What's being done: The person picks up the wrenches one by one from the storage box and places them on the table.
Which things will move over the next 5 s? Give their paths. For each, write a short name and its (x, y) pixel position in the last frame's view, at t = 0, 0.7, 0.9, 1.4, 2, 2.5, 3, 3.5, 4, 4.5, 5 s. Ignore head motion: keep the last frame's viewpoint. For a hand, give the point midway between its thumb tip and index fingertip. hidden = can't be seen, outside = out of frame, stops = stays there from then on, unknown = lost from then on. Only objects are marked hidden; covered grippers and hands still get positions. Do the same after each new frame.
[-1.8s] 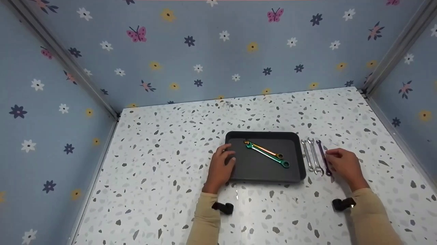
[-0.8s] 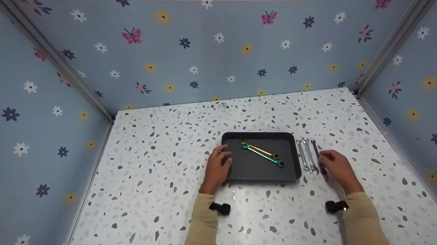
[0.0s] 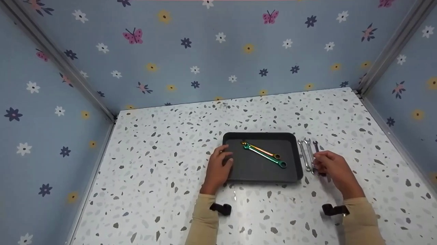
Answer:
right hand: (309, 152) (299, 152) (298, 152) (296, 149) (290, 145) (283, 143) (276, 142) (270, 140) (265, 144) (262, 147) (262, 148)

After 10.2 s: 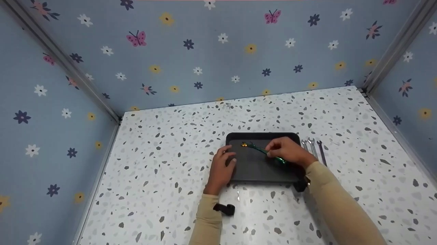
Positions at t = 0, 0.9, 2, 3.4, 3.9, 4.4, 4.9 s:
green wrench: (267, 152) (270, 152) (277, 152) (292, 151) (298, 151) (304, 152) (310, 154)
right hand: (262, 150) (264, 149) (270, 148) (284, 146) (290, 145) (297, 145) (302, 146)

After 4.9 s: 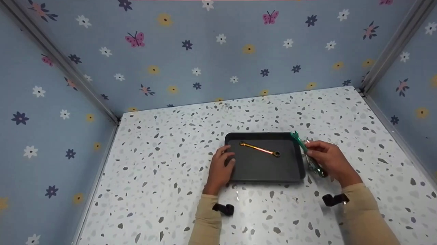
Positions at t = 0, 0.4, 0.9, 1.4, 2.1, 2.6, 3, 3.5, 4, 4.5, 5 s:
green wrench: (309, 153) (316, 153) (321, 152) (328, 153) stops
right hand: (301, 146) (308, 145) (314, 144) (321, 145) (324, 144) stops

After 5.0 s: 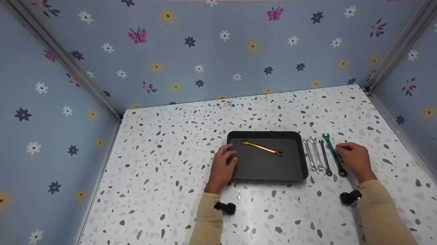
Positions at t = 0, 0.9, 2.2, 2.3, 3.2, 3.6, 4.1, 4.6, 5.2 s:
right hand: (329, 143) (327, 135) (292, 131) (291, 131) (279, 130) (276, 129) (271, 133) (265, 135) (261, 137)

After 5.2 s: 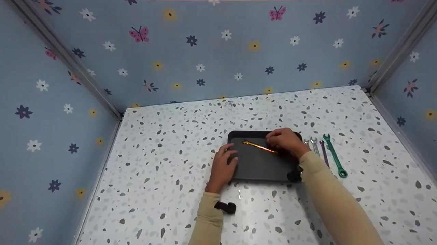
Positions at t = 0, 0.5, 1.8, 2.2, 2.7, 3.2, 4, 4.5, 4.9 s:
right hand: (262, 137) (261, 141) (260, 145) (261, 146) (259, 146) stops

